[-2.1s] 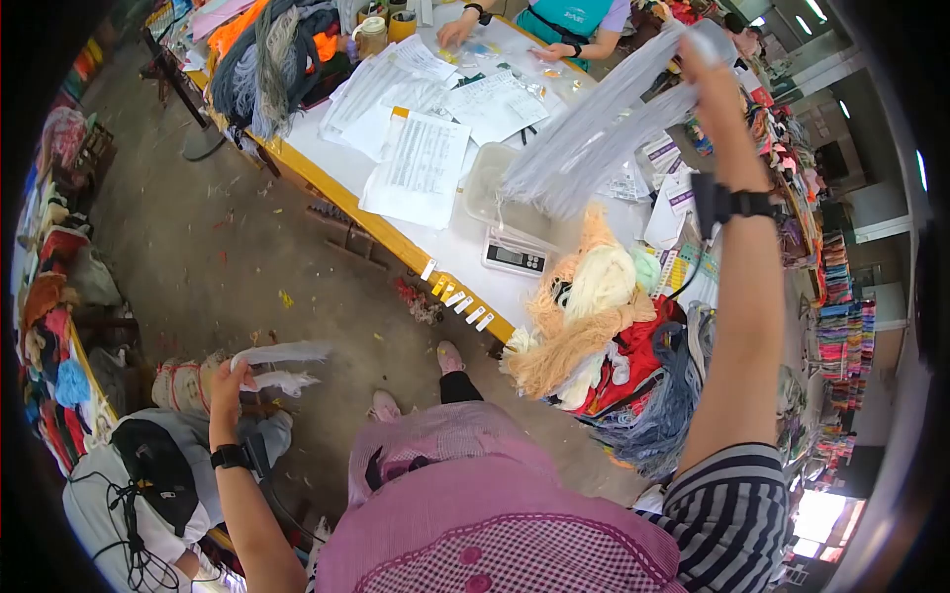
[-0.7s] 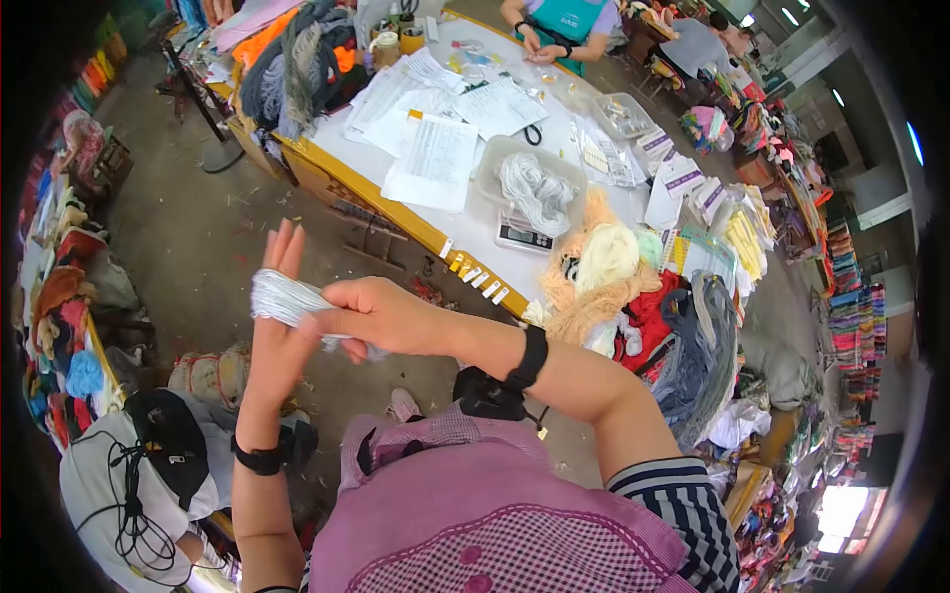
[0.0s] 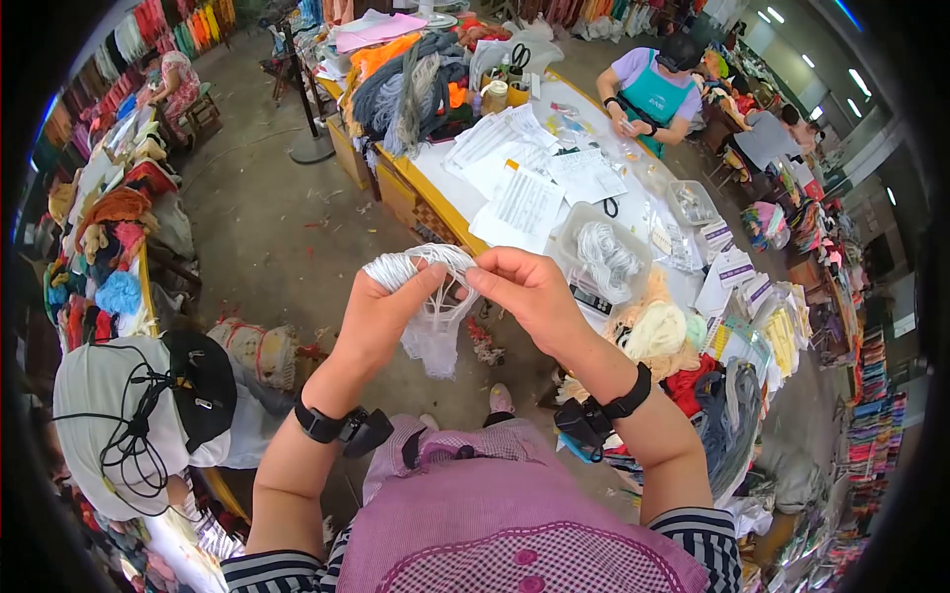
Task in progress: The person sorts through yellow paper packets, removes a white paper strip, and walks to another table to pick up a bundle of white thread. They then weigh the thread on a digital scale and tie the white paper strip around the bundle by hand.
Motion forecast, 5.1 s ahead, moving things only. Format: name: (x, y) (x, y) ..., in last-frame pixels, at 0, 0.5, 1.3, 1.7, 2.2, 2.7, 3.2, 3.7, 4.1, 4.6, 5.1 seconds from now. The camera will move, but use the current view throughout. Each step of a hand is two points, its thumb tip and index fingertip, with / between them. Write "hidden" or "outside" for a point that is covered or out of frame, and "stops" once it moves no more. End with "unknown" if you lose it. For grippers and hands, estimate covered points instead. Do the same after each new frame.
large white thread bundle: (606, 255) (606, 255) (606, 255) (606, 255) (606, 255) (606, 255) (606, 255) (606, 255) (609, 249) (737, 225) (676, 317)
small white thread bundle: (416, 270) (420, 261) (381, 335) (371, 410) (351, 423) (415, 370) (421, 366) (421, 363) (426, 356) (412, 355) (501, 324)
left hand: (446, 274)/(450, 269) (440, 272)/(443, 273) (315, 381)/(312, 388) (310, 423)/(310, 429) (343, 398)/(340, 405) (382, 382)/(380, 392) (403, 362)/(401, 373) (397, 367)/(396, 378) (403, 361)/(402, 373) (380, 335)/(395, 346) (412, 281)/(480, 328)
right hand: (471, 280)/(462, 279) (475, 271)/(465, 268) (739, 60)/(734, 65) (797, 23)/(805, 46) (763, 99)/(757, 101) (612, 283)/(616, 271) (609, 323)/(627, 300) (596, 304)/(624, 277) (606, 292)/(614, 277) (821, 205)/(804, 179) (608, 345)/(570, 191)

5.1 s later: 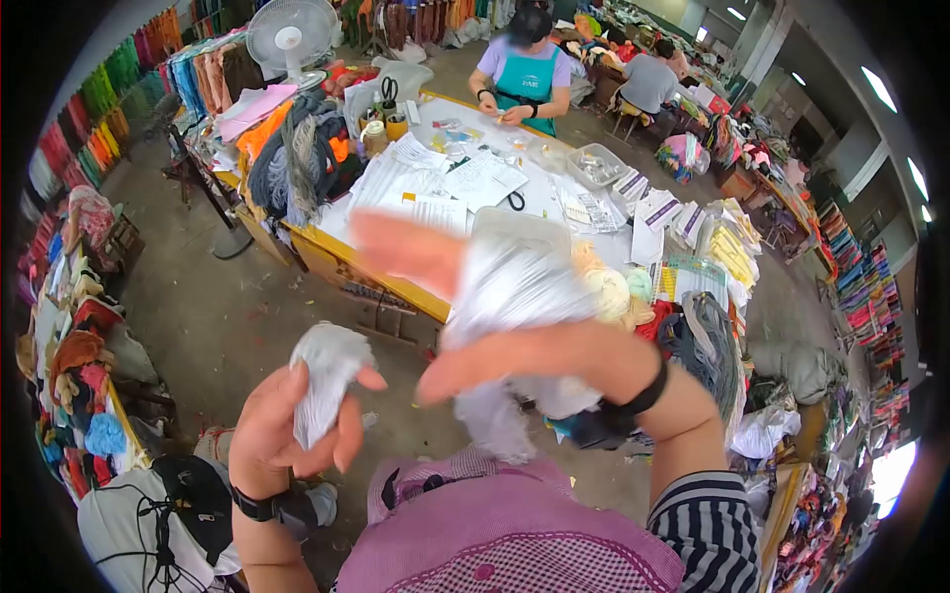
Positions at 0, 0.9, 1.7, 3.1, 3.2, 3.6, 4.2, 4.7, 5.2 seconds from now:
large white thread bundle: (517, 304) (342, 409) (426, 354) (578, 410) (552, 420) (452, 398) (418, 342) (333, 327) (315, 331)
small white thread bundle: (327, 374) (266, 369) (280, 345) (306, 225) stops
left hand: (287, 355)/(366, 373) (295, 359)/(283, 323) (281, 270)/(284, 272) (437, 451)/(441, 442) (414, 458)/(412, 450) (418, 426)/(421, 404) (409, 362)/(407, 378) (325, 331)/(333, 347) (298, 329)/(309, 346)
right hand: (418, 363)/(358, 236) (313, 355)/(279, 378) (393, 394)/(387, 395) (705, 411)/(698, 397) (662, 412)/(648, 394) (487, 400)/(491, 406) (438, 337)/(439, 336) (450, 316)/(461, 305) (454, 319)/(460, 305)

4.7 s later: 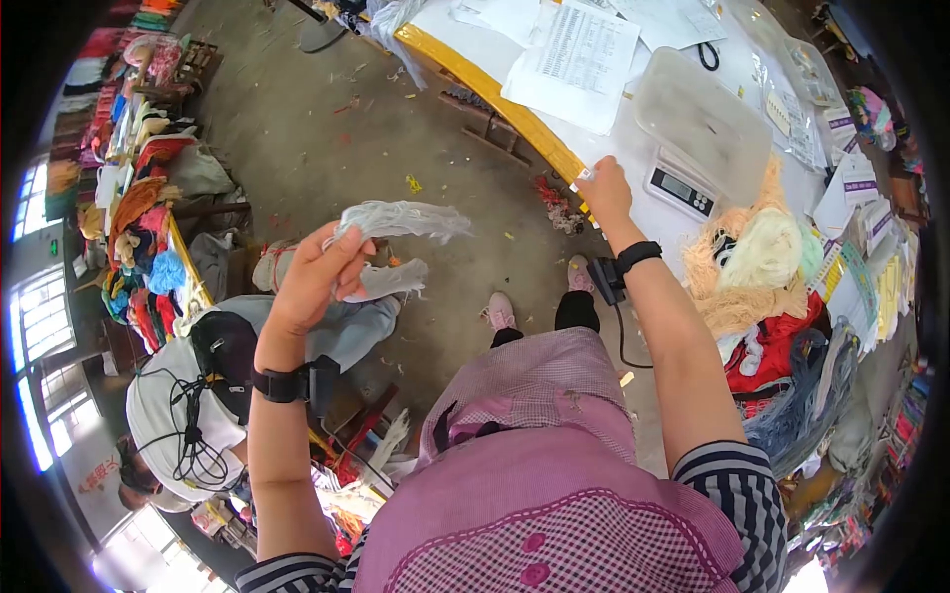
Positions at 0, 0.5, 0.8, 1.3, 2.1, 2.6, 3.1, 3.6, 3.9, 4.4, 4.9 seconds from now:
large white thread bundle: (364, 230) (341, 226) (353, 241) (362, 335) (327, 394) (327, 478) (306, 484) (242, 495) (243, 523) (252, 486) (298, 506)
white paper strip: (582, 178) (581, 178) (579, 182) (361, 325) (337, 386) (320, 479) (272, 458) (245, 496) (222, 512) (231, 474) (266, 488)
left hand: (355, 229)/(368, 251) (313, 224)/(334, 243) (345, 249)/(349, 261) (362, 349)/(344, 238) (330, 401)/(324, 283) (303, 478)/(302, 457) (296, 482)/(284, 483) (244, 493)/(231, 466) (203, 505)/(208, 498) (228, 474)/(225, 462) (258, 532)/(261, 519)
right hand: (578, 181)/(598, 170) (582, 184)/(596, 168) (579, 183)/(593, 174) (369, 336)/(371, 316) (365, 404)/(340, 383) (314, 474)/(333, 453) (292, 475)/(287, 443) (274, 503)/(233, 517) (259, 508)/(222, 522) (240, 472)/(230, 471) (275, 475)/(260, 485)

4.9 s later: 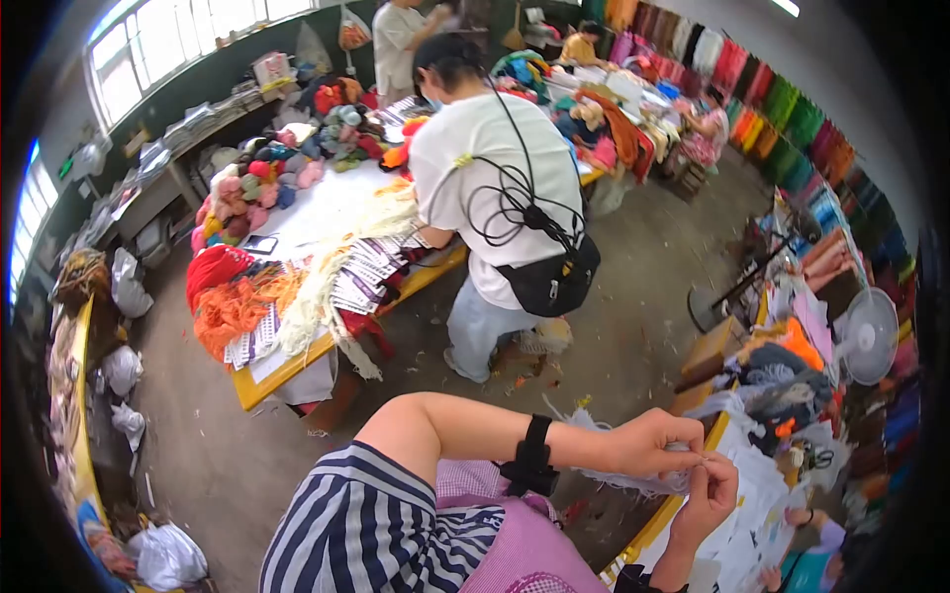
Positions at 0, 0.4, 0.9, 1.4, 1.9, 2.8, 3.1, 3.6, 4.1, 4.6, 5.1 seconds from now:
large white thread bundle: (656, 468) (626, 513) (647, 510) (669, 515) (657, 555) outside outside outside outside outside outside
white paper strip: (704, 470) (690, 482) (671, 495) hidden hidden hidden hidden outside hidden outside outside
left hand: (695, 463)/(690, 461) (662, 507)/(666, 497) (664, 499)/(664, 495) (684, 498)/(689, 494) (667, 539)/(672, 537) outside outside outside unknown
right hand: (694, 467)/(704, 465) (671, 493)/(674, 490) (672, 501)/(675, 494) (691, 511)/(689, 514) (659, 558)/(668, 562) outside outside outside unknown

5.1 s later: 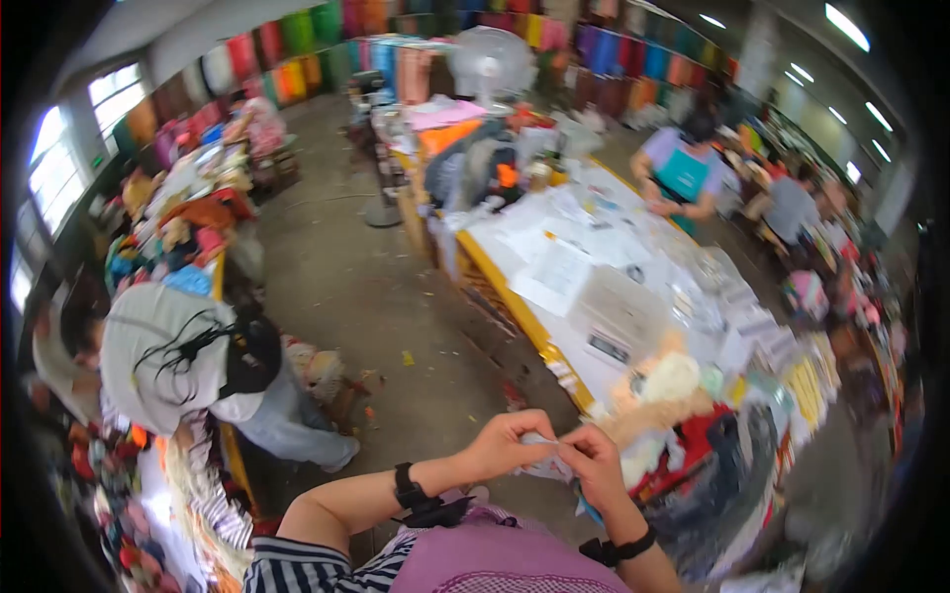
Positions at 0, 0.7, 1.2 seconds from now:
large white thread bundle: (543, 452) (425, 375) (394, 256)
white paper strip: (554, 442) (431, 354) (408, 238)
left hand: (553, 449)/(552, 445) (427, 355)/(426, 355) (392, 228)/(392, 229)
right hand: (559, 449)/(562, 447) (440, 362)/(438, 361) (418, 256)/(415, 251)

